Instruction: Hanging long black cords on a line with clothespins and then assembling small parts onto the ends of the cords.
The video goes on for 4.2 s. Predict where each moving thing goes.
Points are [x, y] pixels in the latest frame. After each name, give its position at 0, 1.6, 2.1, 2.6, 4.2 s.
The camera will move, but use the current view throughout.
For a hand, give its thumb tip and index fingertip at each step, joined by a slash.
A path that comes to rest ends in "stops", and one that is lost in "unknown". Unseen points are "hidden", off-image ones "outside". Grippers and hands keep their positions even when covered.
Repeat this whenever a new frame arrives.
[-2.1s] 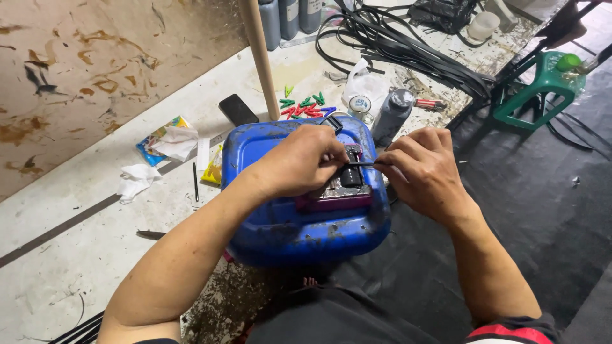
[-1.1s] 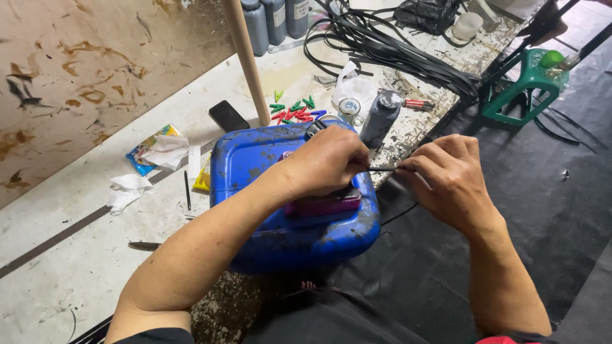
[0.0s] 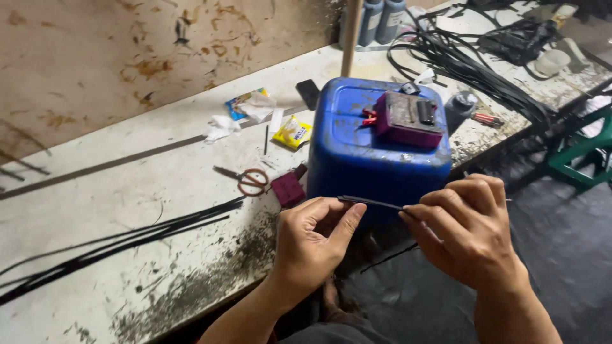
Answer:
long black cord: [387, 205] outside outside outside outside
left hand: [362, 206]/[354, 216] outside outside outside outside

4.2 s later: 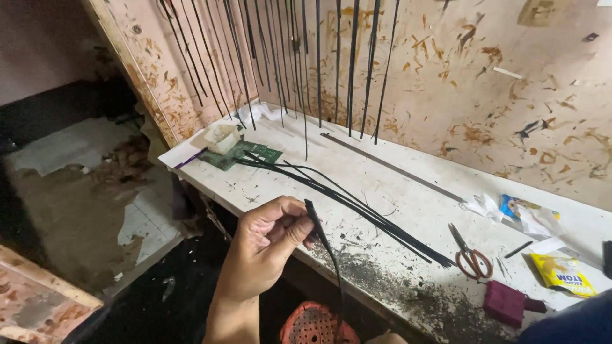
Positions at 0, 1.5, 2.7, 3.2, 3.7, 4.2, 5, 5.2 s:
long black cord: [338, 277] [286, 258] [275, 221] [294, 204] [309, 199] [309, 192] [311, 158] [313, 137]
left hand: [310, 225]/[312, 223] [235, 182]/[235, 184] [217, 305]/[221, 299] [281, 306]/[286, 301] [351, 320]/[348, 308] [365, 313]/[364, 302] [337, 283]/[345, 270] [322, 260]/[334, 241]
right hand: outside [310, 299]/[308, 305] [306, 249]/[307, 252] [313, 231]/[314, 236] [322, 216]/[324, 223] [321, 202]/[322, 209] [321, 165]/[324, 170] [323, 148]/[329, 153]

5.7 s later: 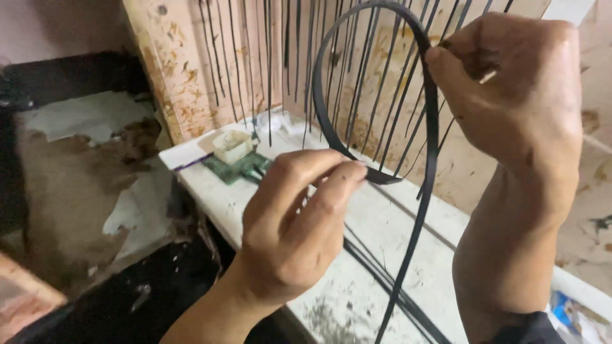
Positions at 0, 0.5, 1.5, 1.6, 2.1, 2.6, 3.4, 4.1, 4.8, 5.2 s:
long black cord: [421, 36] [475, 52] [439, 91] [441, 84] [436, 83] [452, 65] [434, 50] [434, 54] [401, 64] [364, 171]
left hand: [348, 173]/[356, 162] outside outside outside outside outside outside outside outside outside
right hand: [439, 51]/[439, 69] outside outside outside outside outside outside outside outside [533, 40]/[551, 57]

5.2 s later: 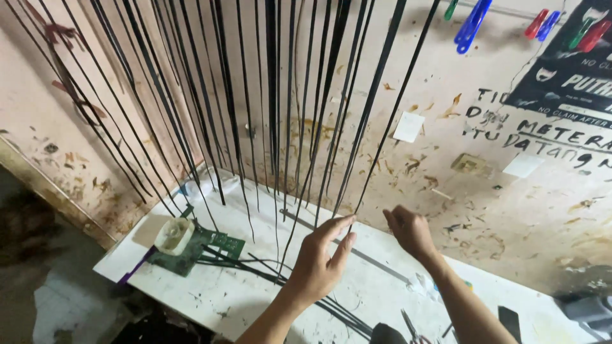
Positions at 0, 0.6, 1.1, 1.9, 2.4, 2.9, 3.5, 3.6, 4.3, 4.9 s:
long black cord: hidden hidden hidden [321, 288] [321, 288] [321, 303] [347, 324] [351, 328] outside outside
left hand: [354, 235]/[355, 215] [361, 287]/[365, 273] [356, 309]/[360, 300] [358, 335]/[361, 323] outside outside outside outside outside outside
right hand: [386, 214]/[396, 225] outside outside outside/[358, 334] [369, 323]/[370, 320] [373, 336]/[370, 333] outside outside outside outside

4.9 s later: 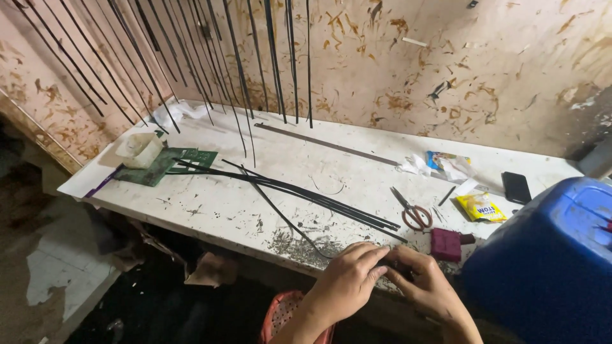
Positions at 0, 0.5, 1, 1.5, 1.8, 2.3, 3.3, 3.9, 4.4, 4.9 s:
long black cord: [304, 236] [304, 241] [323, 234] [401, 209] [462, 191] outside outside outside outside outside
left hand: [385, 271]/[388, 245] [376, 278]/[385, 252] [403, 254]/[413, 245] [473, 224]/[479, 219] [551, 211]/[557, 205] [605, 198]/outside outside outside outside outside
right hand: [382, 269]/[376, 266] [384, 279]/[378, 271] [416, 265]/[413, 254] [504, 247]/[501, 239] [570, 233]/[574, 223] outside outside outside outside outside

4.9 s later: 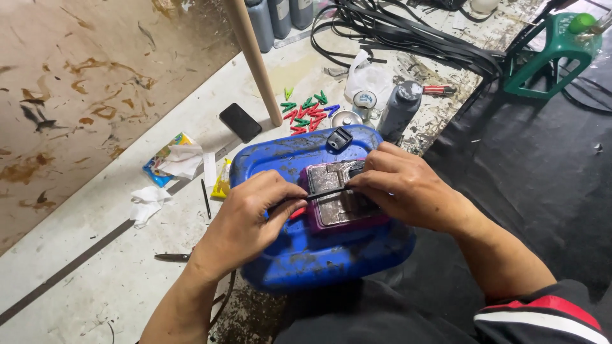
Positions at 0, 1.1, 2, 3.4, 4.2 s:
long black cord: [327, 193] [362, 184] [329, 187] [366, 180] [362, 182]
left hand: [304, 200]/[310, 198] [339, 192]/[344, 192] [301, 196]/[307, 196] [344, 188]/[351, 191] [346, 190]/[349, 189]
right hand: [352, 183]/[352, 187] [393, 178]/[388, 181] [354, 177]/[353, 183] [389, 174]/[389, 178] [381, 174]/[381, 178]

